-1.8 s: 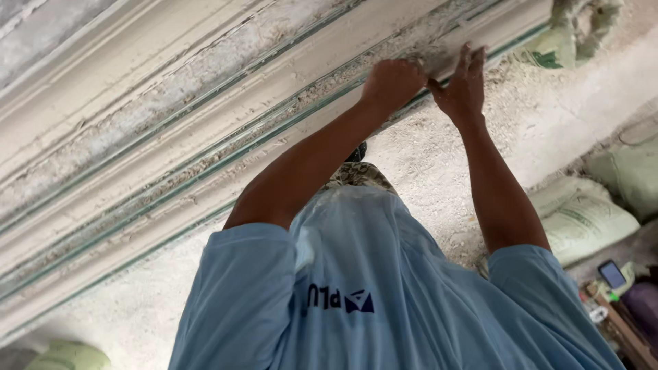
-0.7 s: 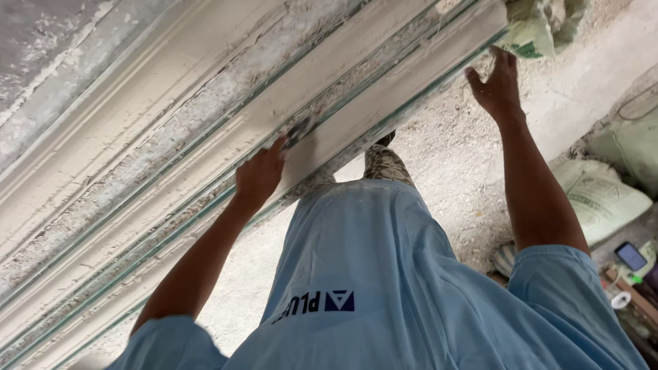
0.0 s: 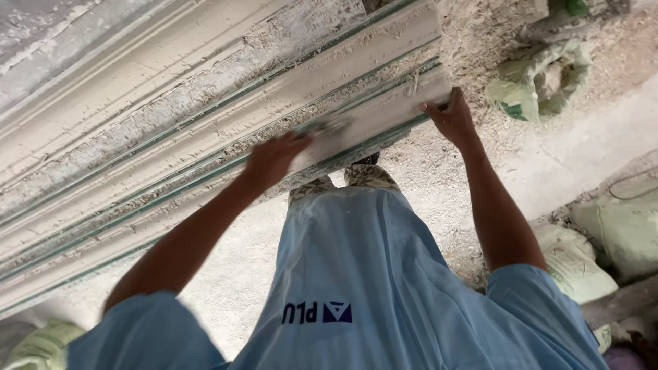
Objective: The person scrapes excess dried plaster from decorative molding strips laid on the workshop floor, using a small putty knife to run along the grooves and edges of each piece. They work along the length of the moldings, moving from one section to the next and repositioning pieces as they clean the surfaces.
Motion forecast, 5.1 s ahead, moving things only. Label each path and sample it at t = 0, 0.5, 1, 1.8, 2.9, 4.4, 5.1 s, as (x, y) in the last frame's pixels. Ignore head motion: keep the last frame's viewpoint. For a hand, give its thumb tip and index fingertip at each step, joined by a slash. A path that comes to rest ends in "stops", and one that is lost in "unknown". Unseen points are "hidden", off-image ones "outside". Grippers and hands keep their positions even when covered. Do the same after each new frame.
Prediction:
small putty knife: (321, 128) (339, 117) (404, 95) (414, 86) (238, 199) outside outside
left hand: (296, 145)/(317, 131) (319, 137)/(333, 124) (381, 108)/(389, 94) (395, 102)/(405, 86) (258, 214)/(240, 207) outside outside
right hand: (418, 102)/(445, 90) (415, 104)/(438, 99) (414, 103)/(439, 97) (414, 101)/(439, 92) (435, 64)/(444, 50) outside outside

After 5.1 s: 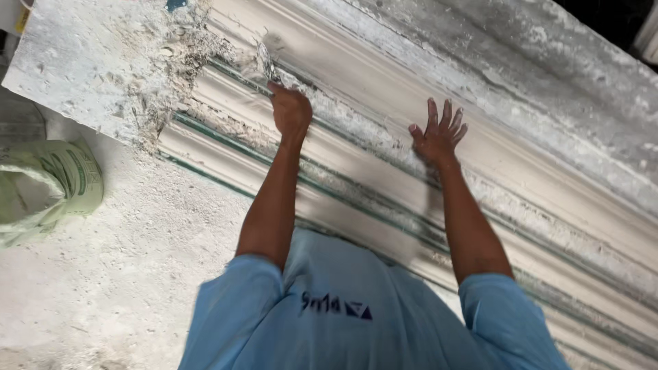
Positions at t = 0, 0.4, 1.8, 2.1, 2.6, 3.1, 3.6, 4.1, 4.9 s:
small putty knife: (268, 70) (238, 58) (352, 122) (319, 106) (335, 112) (368, 129) (373, 126) (386, 132) (422, 155)
left hand: (310, 88)/(278, 71) (281, 76)/(246, 61) (334, 130)/(335, 130) (294, 118)/(305, 114) (313, 122)/(326, 118) (345, 138)/(355, 134) (346, 129)/(366, 118) (373, 138)/(381, 127) (400, 155)/(418, 146)
right hand: (402, 117)/(429, 86) (402, 122)/(426, 94) (407, 211)/(435, 202) (408, 226)/(425, 214) (406, 226)/(425, 213) (402, 226)/(419, 213) (432, 235)/(447, 225) (492, 253)/(514, 246) (491, 250)/(514, 244)

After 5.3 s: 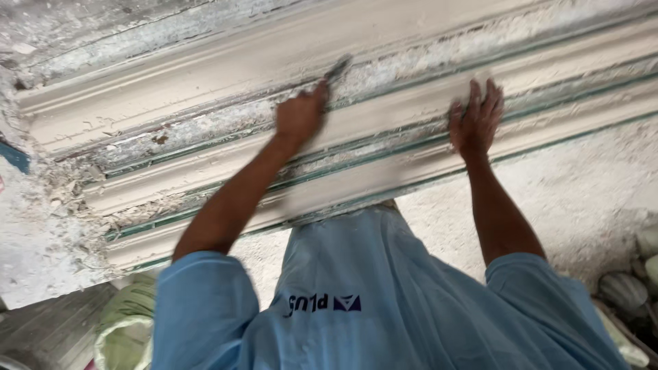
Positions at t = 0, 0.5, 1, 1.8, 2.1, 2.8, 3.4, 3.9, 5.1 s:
small putty knife: (333, 74) (368, 74) (305, 96) (303, 95) (281, 98) (362, 75) (425, 61) (490, 31) (430, 49)
left hand: (309, 104)/(312, 79) (343, 96)/(351, 73) (288, 123)/(289, 109) (279, 121)/(277, 112) (278, 119)/(275, 106) (349, 101)/(351, 86) (407, 83)/(415, 64) (463, 66)/(469, 42) (414, 78)/(418, 71)
right hand: (457, 98)/(475, 73) (461, 100)/(476, 77) (460, 104)/(476, 83) (460, 104)/(476, 83) (462, 104)/(477, 81) (463, 104)/(476, 84) (458, 112)/(471, 90) (489, 111)/(487, 95) (606, 14)/(596, 15)

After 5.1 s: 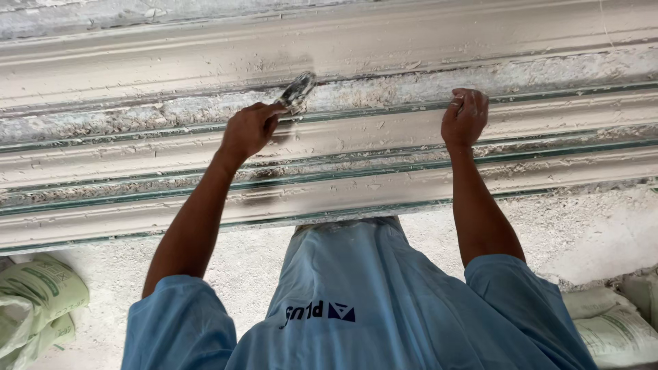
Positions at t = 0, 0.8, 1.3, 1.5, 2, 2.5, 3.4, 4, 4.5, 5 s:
small putty knife: (294, 92) (343, 85) (336, 93) (311, 89) (319, 92) (363, 85) (376, 108) (380, 158) (404, 180) (372, 122)
left hand: (274, 117)/(282, 111) (330, 110)/(332, 93) (322, 112)/(315, 93) (303, 106)/(301, 88) (301, 115)/(307, 108) (337, 107)/(343, 99) (366, 138)/(363, 115) (394, 182)/(371, 171) (420, 201)/(400, 194) (386, 147)/(362, 133)
right hand: (461, 93)/(455, 91) (469, 89)/(466, 80) (525, 83)/(525, 71) (527, 84)/(526, 76) (527, 87)/(523, 84) (528, 89)/(525, 85) (525, 86)/(522, 83) (460, 99)/(454, 91) (460, 106)/(451, 107) (496, 65)/(483, 75)

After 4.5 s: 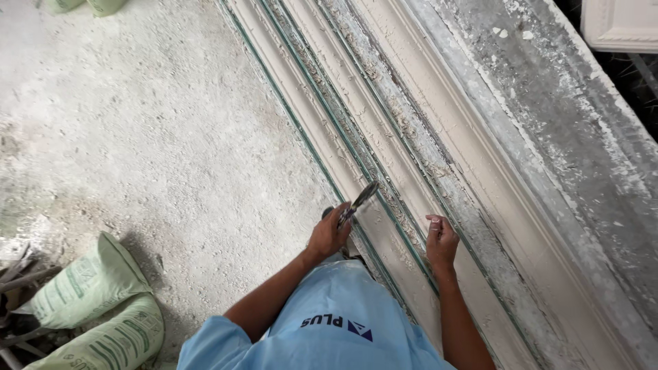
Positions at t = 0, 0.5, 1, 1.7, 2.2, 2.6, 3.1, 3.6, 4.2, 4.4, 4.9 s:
small putty knife: (359, 200) (394, 146) (398, 155) (397, 159) (396, 159) (396, 160) (392, 163) (393, 164) (420, 168) (425, 151) (430, 176)
left hand: (348, 223)/(346, 203) (380, 167)/(381, 144) (382, 173)/(385, 154) (381, 175)/(384, 156) (381, 174)/(384, 155) (383, 173)/(385, 155) (378, 177)/(381, 160) (377, 178)/(380, 162) (398, 165)/(407, 159) (408, 153)/(419, 154) (408, 171)/(416, 174)
right hand: (435, 219)/(430, 217) (477, 228)/(464, 227) (501, 248)/(486, 243) (496, 248)/(482, 244) (496, 247)/(481, 244) (494, 247)/(481, 244) (488, 254)/(481, 251) (488, 254)/(478, 252) (499, 283)/(503, 278) (499, 294)/(514, 290) (496, 293)/(513, 290)

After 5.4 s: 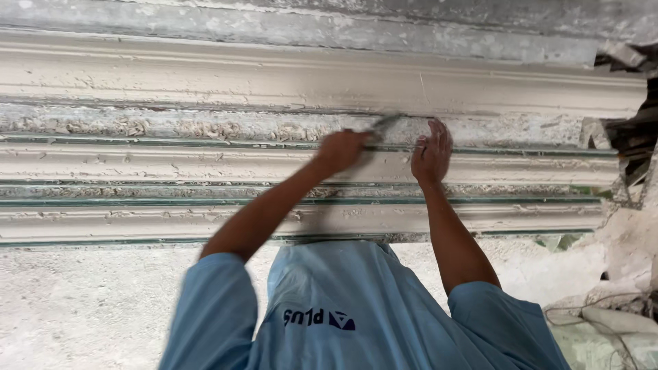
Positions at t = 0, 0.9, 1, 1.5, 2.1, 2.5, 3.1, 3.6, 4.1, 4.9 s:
small putty knife: (380, 126) (371, 123) (378, 118) (396, 122) (448, 132) (428, 125) (430, 122) (430, 122) (433, 127) (429, 123)
left hand: (376, 154)/(378, 139) (364, 139)/(367, 131) (376, 131)/(376, 123) (393, 137)/(396, 125) (431, 153)/(438, 143) (415, 151)/(423, 139) (416, 149)/(424, 136) (415, 150)/(424, 137) (419, 154)/(431, 138) (421, 137)/(423, 114)
right hand: (423, 134)/(431, 117) (527, 129)/(540, 111) (525, 131)/(538, 113) (525, 132)/(537, 116) (531, 135)/(537, 121) (527, 136)/(531, 125) (526, 135)/(528, 125) (528, 137)/(530, 126) (530, 143)/(530, 135) (592, 141)/(594, 130)

